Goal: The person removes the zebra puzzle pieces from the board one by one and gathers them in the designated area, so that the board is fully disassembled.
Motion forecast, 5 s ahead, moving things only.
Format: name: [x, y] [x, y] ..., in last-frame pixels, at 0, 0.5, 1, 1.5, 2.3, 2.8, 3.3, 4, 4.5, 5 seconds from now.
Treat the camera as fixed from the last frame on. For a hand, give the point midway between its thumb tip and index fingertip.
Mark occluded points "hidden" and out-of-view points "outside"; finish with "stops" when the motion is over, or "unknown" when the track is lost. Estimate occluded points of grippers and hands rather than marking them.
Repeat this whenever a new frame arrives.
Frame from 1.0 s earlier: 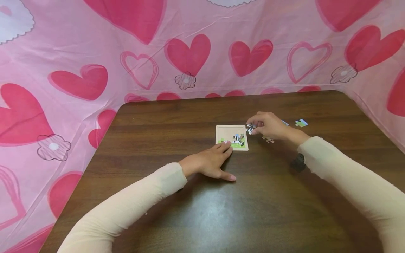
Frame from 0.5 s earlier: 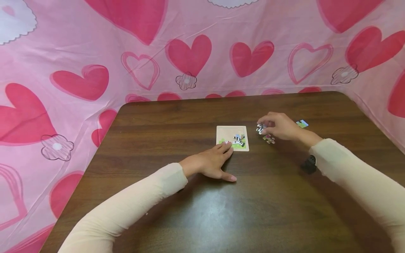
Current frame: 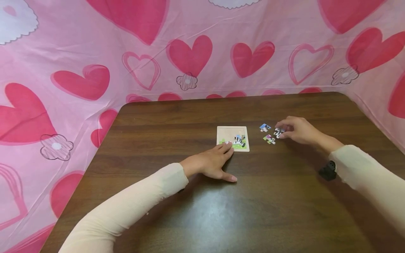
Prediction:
black and white striped puzzle piece: [278, 133] [287, 137] stops
blue and striped puzzle piece: [240, 138] [240, 138] [240, 138] [240, 138] [240, 138] [239, 140] [240, 140] [240, 140] [242, 136] [254, 131]
right hand: [279, 132] [286, 137] [286, 133] [263, 131] [241, 137] [240, 141] [240, 141] [240, 141] [243, 137] [256, 132]

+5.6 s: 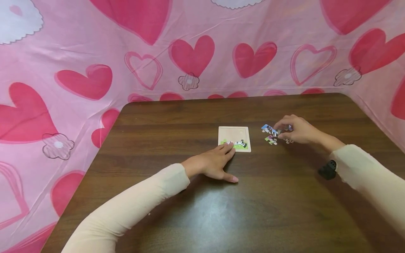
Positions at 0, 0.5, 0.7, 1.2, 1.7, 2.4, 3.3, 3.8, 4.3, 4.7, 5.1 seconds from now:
blue and striped puzzle piece: [274, 132] [294, 133] [300, 136] stops
right hand: [278, 134] [297, 135] [301, 136] [303, 138] [293, 129] [270, 126] [253, 130] [248, 131] [238, 134] [229, 140] [226, 142]

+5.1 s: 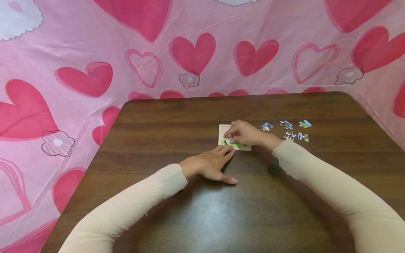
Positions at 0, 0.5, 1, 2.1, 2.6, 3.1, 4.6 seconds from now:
green corner puzzle piece: [226, 142] [226, 142] [227, 141] [240, 132] [258, 135] [274, 148] [275, 152]
right hand: [227, 141] [228, 140] [227, 140] [243, 129] [262, 133] [277, 144] [243, 138]

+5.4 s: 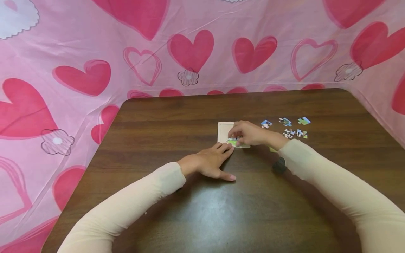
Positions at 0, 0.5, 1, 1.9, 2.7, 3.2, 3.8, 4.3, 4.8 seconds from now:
green edge puzzle piece with zebra legs: [233, 142] [232, 141] [234, 140] [241, 132] [267, 131] [287, 139] [293, 143] [289, 140] [289, 141]
right hand: [233, 142] [234, 142] [234, 141] [241, 132] [270, 130] [288, 138] [295, 143] [290, 137] [271, 132]

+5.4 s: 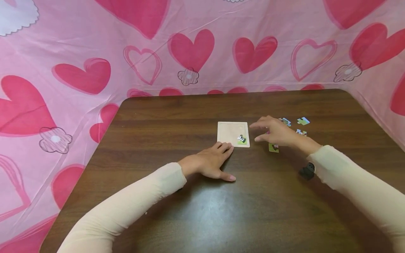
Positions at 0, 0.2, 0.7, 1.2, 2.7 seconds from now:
green corner puzzle piece with zebra hoof: [242, 140] [242, 140] [242, 140] [242, 140] [273, 134]
right hand: [253, 134] [247, 137] [241, 142] [241, 143] [273, 135]

